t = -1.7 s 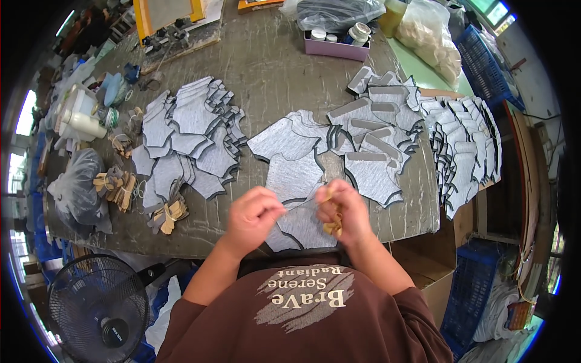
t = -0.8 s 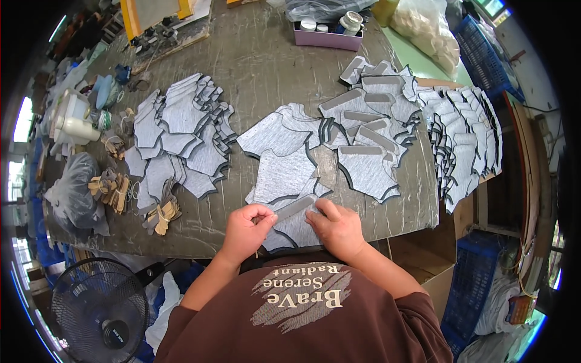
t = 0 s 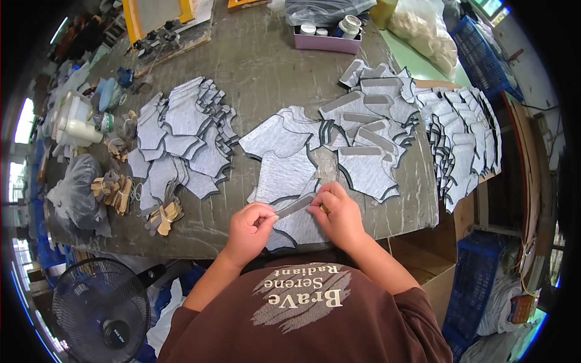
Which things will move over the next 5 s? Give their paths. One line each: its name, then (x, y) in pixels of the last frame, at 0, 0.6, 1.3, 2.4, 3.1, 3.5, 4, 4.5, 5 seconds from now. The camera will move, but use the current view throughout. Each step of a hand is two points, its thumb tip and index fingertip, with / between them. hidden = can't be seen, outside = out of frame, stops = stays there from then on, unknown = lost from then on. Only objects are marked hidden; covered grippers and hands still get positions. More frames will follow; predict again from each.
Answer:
grey fabric panel: (300, 223) (360, 180) stops
grey fabric panel: (286, 177) (285, 176) (302, 209) (289, 215) (289, 215) (289, 215) (295, 214) (295, 216) (294, 224)
grey fabric panel: hidden (296, 204) (292, 237) hidden hidden (280, 237) stops
grey adhesive strip: (294, 207) (357, 162) stops
grey adhesive strip: hidden hidden hidden (276, 217) (299, 227) (283, 189) (295, 198) (295, 197) (287, 203)
bundle of paper-backed strips: hidden hidden hidden (274, 217) (258, 208) (242, 189) (261, 193) (268, 194) (266, 205)
left hand: (275, 220)/(271, 219) (267, 200)/(254, 184) (272, 199)/(277, 195) (274, 234)/(282, 195) (280, 212)/(279, 204) (260, 193)/(259, 195) (275, 199)/(272, 199) (276, 198)/(270, 196) (276, 210)/(272, 199)
right hand: (310, 212)/(314, 201) (380, 169)/(383, 160) (450, 227)/(443, 229) (295, 219)/(294, 214) (299, 210)/(299, 215) (345, 194)/(346, 194) (312, 220)/(311, 214) (314, 221)/(310, 211) (301, 208)/(309, 204)

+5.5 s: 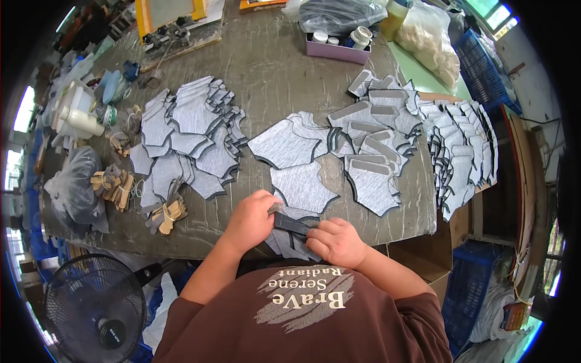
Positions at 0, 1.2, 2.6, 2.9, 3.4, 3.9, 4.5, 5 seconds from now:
grey fabric panel: (295, 231) (390, 189) (390, 189) (390, 189) (390, 189) (390, 189) (390, 189) hidden
grey fabric panel: (289, 240) (289, 240) (289, 240) (295, 230) (295, 228) (293, 229) (300, 235) (389, 189)
grey adhesive strip: (292, 224) (388, 170) (388, 170) (388, 170) (388, 170) (388, 170) (388, 170) hidden
grey adhesive strip: hidden hidden (292, 198) (296, 208) (297, 211) (298, 209) (300, 216) (387, 171)
bundle of paper-backed strips: hidden hidden (248, 201) (257, 198) (265, 194) (268, 193) (266, 207) (279, 206)
left hand: (274, 215)/(278, 206) (276, 214)/(282, 198) (269, 206)/(265, 205) (270, 202)/(269, 202) (276, 201)/(275, 202) (278, 200)/(277, 199) (283, 209)/(278, 206) (268, 211)/(293, 189)
right hand: (315, 246)/(316, 241) (287, 221)/(286, 218) (343, 195)/(347, 194) (314, 239)/(307, 231) (306, 243)/(305, 232) (307, 243)/(307, 232) (315, 225)/(319, 213) (351, 192)/(350, 184)

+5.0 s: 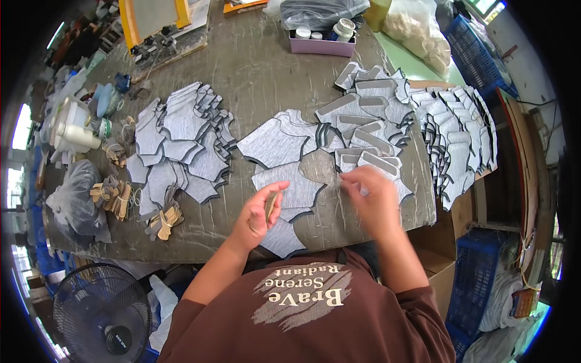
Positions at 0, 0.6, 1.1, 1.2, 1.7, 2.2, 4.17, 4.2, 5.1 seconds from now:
grey fabric panel: (290, 185) (290, 185) (290, 185) (290, 185) (282, 186) (285, 196) (382, 183) stops
grey adhesive strip: hidden hidden hidden (289, 210) (289, 216) (282, 179) (379, 164) stops
grey adhesive strip: hidden hidden hidden hidden hidden hidden (275, 205) (275, 205) (294, 189)
bundle of paper-backed strips: (271, 205) (280, 213) (274, 218) (258, 211) (251, 207) (246, 180) hidden hidden (252, 192)
bunch of tan backing papers: hidden hidden hidden (311, 206) hidden hidden hidden hidden (322, 212)
left hand: (258, 211)/(285, 188) (288, 233)/(289, 189) (284, 217)/(280, 209) (276, 213)/(271, 210) (266, 215)/(263, 214) (263, 184)/(260, 181) (277, 207)/(272, 178) (286, 214)/(274, 179) (272, 198)/(270, 194)
right hand: (344, 187)/(343, 179) (288, 213)/(285, 214) (293, 207)/(292, 210) (313, 188)/(314, 190) (301, 202)/(294, 189) (300, 213)/(295, 200) (308, 201)/(307, 196) (296, 206)/(295, 201) (324, 179)/(326, 182)

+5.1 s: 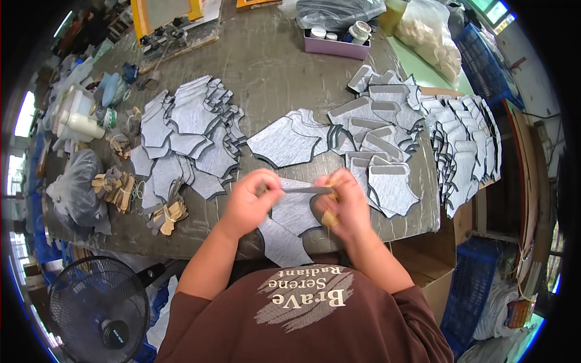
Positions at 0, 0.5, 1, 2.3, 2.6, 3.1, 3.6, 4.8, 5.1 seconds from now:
grey fabric panel: (295, 206) (289, 204) (288, 205) (365, 198) (388, 185) stops
grey fabric panel: (283, 243) (283, 243) (283, 243) (306, 227) (304, 219) (304, 223) stops
grey adhesive strip: (306, 190) (288, 189) (289, 185) hidden (387, 165) stops
bundle of paper-backed strips: (261, 190) (250, 186) (256, 175) (275, 210) (275, 208) (276, 206) (276, 203) (267, 192) (267, 194)
bunch of tan backing papers: (330, 214) hidden hidden (365, 219) (357, 222) (340, 226) (320, 231) hidden hidden
left hand: (282, 197)/(279, 193) (264, 189)/(261, 191) (268, 181)/(265, 184) (289, 218)/(285, 215) (285, 209)/(274, 193) (311, 239)/(286, 176) (289, 200)/(297, 191) (281, 197)/(279, 199) (281, 198)/(276, 199)
right hand: (334, 182)/(336, 185) (306, 213)/(302, 204) (304, 212)/(301, 204) (376, 185)/(375, 181) (404, 169)/(406, 161) (291, 218)/(292, 219) (312, 200)/(311, 202) (316, 228)/(315, 221) (318, 229)/(315, 221)

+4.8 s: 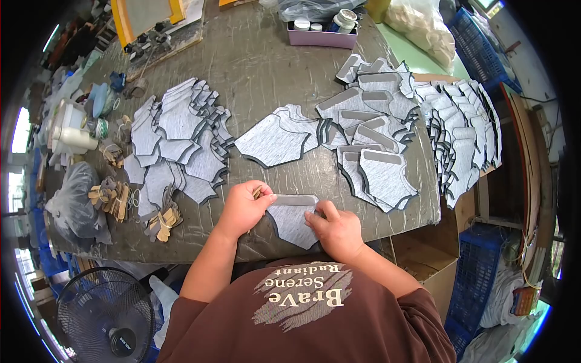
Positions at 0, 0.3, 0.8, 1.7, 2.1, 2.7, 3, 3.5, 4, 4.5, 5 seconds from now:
grey fabric panel: (294, 221) (294, 221) (327, 219) (372, 188) stops
grey fabric panel: (271, 141) (271, 141) (271, 141) (271, 141) (271, 141) (271, 141) (271, 141) (274, 223) (272, 224) (273, 224) (340, 217)
grey adhesive strip: (294, 200) (294, 200) (321, 193) (371, 164) stops
grey adhesive strip: hidden hidden hidden hidden hidden (286, 233) (268, 206) (259, 207) (261, 208) (263, 205) (332, 195)
bundle of paper-backed strips: (258, 192) (258, 194) (265, 186) hidden hidden hidden (229, 212) (222, 214) (227, 215) (238, 209) (251, 210)
bunch of tan backing papers: hidden hidden hidden (294, 217) (294, 220) (308, 237) (321, 211) hidden hidden hidden hidden
left hand: (273, 197)/(270, 198) (273, 197)/(269, 198) (281, 188)/(277, 179) (295, 244)/(273, 190) (294, 242)/(274, 180) (277, 211)/(282, 199) (246, 208)/(242, 208) (236, 211)/(234, 212) (243, 213)/(241, 215) (242, 212)/(239, 211) (245, 212)/(256, 203)
right hand: (310, 225)/(309, 218) (313, 226)/(309, 219) (350, 195)/(346, 189) (284, 223)/(282, 218) (278, 225)/(280, 224) (289, 213)/(290, 214) (315, 180)/(316, 182) (292, 224)/(283, 214) (293, 224)/(282, 212) (299, 223)/(285, 211) (363, 185)/(358, 180)

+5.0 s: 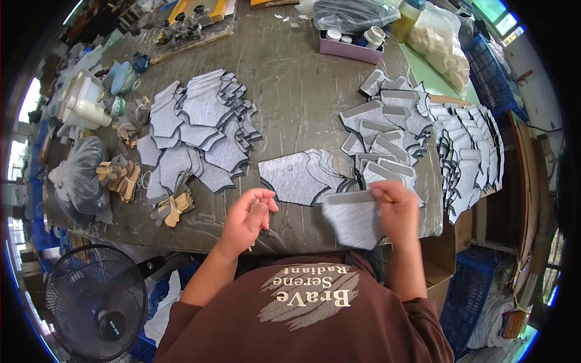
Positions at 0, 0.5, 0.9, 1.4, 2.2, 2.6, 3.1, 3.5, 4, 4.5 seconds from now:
grey fabric panel: (354, 219) (349, 170) (367, 182) (382, 198) stops
stack of grey fabric panels: (301, 177) (301, 177) (310, 180) (311, 200) (311, 189) (311, 189) (311, 189) (311, 189) (311, 189) (297, 199)
grey adhesive strip: (349, 198) (357, 192) (365, 187) (374, 181) stops
grey adhesive strip: hidden hidden hidden hidden hidden hidden hidden (305, 225) (275, 182) (286, 187)
bundle of paper-backed strips: (268, 204) (288, 205) hidden hidden (298, 205) (292, 213) (297, 205) (272, 196) (237, 186) (249, 185)
bunch of tan backing papers: hidden hidden hidden hidden (309, 213) (315, 233) (310, 211) (322, 234) (331, 198) (328, 196)
left hand: (264, 204)/(274, 198) (281, 208)/(306, 186) (306, 211)/(302, 179) (296, 209)/(294, 192) (305, 229)/(305, 178) (279, 210)/(312, 185) (293, 225)/(307, 181) (293, 200)/(295, 188) (255, 186)/(251, 187) (266, 187)/(263, 190)
right hand: (376, 191)/(372, 186) (359, 176)/(360, 167) (374, 165)/(379, 162) (417, 165)/(414, 169) (293, 217)/(296, 216) (294, 219)/(295, 221) (295, 216)/(295, 218) (304, 208)/(304, 210) (319, 198)/(320, 189) (306, 208)/(304, 200)

